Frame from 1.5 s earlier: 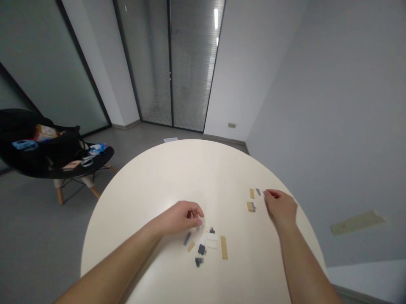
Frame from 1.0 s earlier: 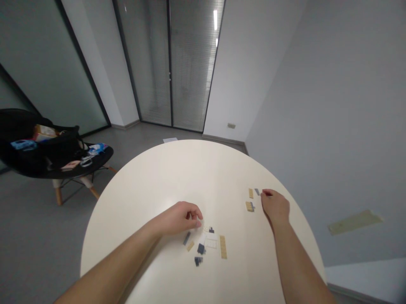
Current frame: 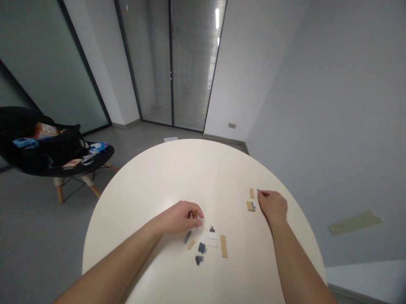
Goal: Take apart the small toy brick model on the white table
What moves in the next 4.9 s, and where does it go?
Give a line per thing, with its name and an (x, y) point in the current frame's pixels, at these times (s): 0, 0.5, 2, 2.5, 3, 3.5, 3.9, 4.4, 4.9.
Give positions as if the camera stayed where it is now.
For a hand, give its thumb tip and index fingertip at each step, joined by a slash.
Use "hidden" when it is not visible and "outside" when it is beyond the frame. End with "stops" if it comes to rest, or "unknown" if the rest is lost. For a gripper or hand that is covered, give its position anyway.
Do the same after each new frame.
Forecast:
flat white toy plate: (212, 242) (212, 242) (217, 215) (262, 197) (260, 202) stops
flat white toy plate: (213, 236) hidden (203, 236) (203, 236) (202, 237) (201, 233) (206, 216) (208, 209) (208, 207)
left hand: (201, 222)/(202, 223) (209, 238)/(216, 240) (202, 242)/(204, 235) (200, 244)/(205, 237) (198, 248)/(206, 238) (199, 239)/(203, 237) (207, 219)/(205, 221) (209, 213)/(205, 211) (207, 212)/(205, 214)
right hand: (260, 193)/(260, 194) (260, 190)/(261, 191) (220, 219)/(215, 213) (265, 197)/(263, 193) (263, 202)/(262, 201) (262, 201)/(261, 201) (229, 203)/(228, 202) (212, 211)/(211, 216) (210, 209)/(207, 207)

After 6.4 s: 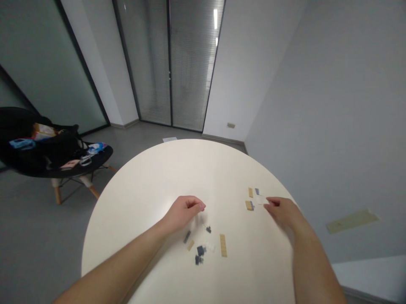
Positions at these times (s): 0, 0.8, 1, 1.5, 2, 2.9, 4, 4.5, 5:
long gray toy plate: (187, 236) (187, 236) (187, 236) (187, 236) (189, 233) (202, 213) (256, 190) hidden hidden
flat white toy plate: (264, 201) (260, 199) (258, 198) (257, 199) (254, 192) hidden hidden hidden hidden
left hand: (204, 206)/(204, 211) (203, 206)/(204, 211) (204, 207)/(203, 211) (195, 224)/(198, 225) (185, 245)/(191, 232) (206, 217)/(199, 208) (206, 214)/(204, 214) (205, 216)/(203, 218) (204, 215)/(203, 218)
right hand: (267, 205)/(267, 201) (261, 198)/(262, 198) (259, 199)/(260, 199) (258, 200)/(260, 203) (254, 191)/(256, 196) (206, 224)/(202, 211) (254, 191)/(255, 187) (241, 192)/(242, 188) (240, 190)/(238, 188)

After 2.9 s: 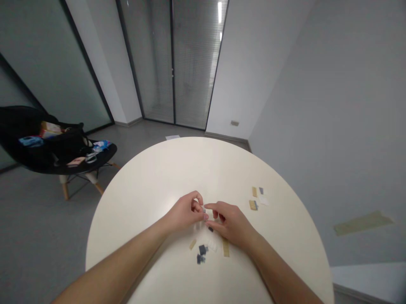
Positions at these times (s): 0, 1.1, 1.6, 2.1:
long gray toy plate: (204, 212) (260, 190) hidden hidden
left hand: (208, 216)/(201, 207) (208, 214)/(206, 213) (207, 215)/(205, 217) (206, 214)/(205, 217)
right hand: (208, 223)/(204, 210) (258, 191)/(259, 187) (244, 191)/(246, 187) (244, 190)/(242, 187)

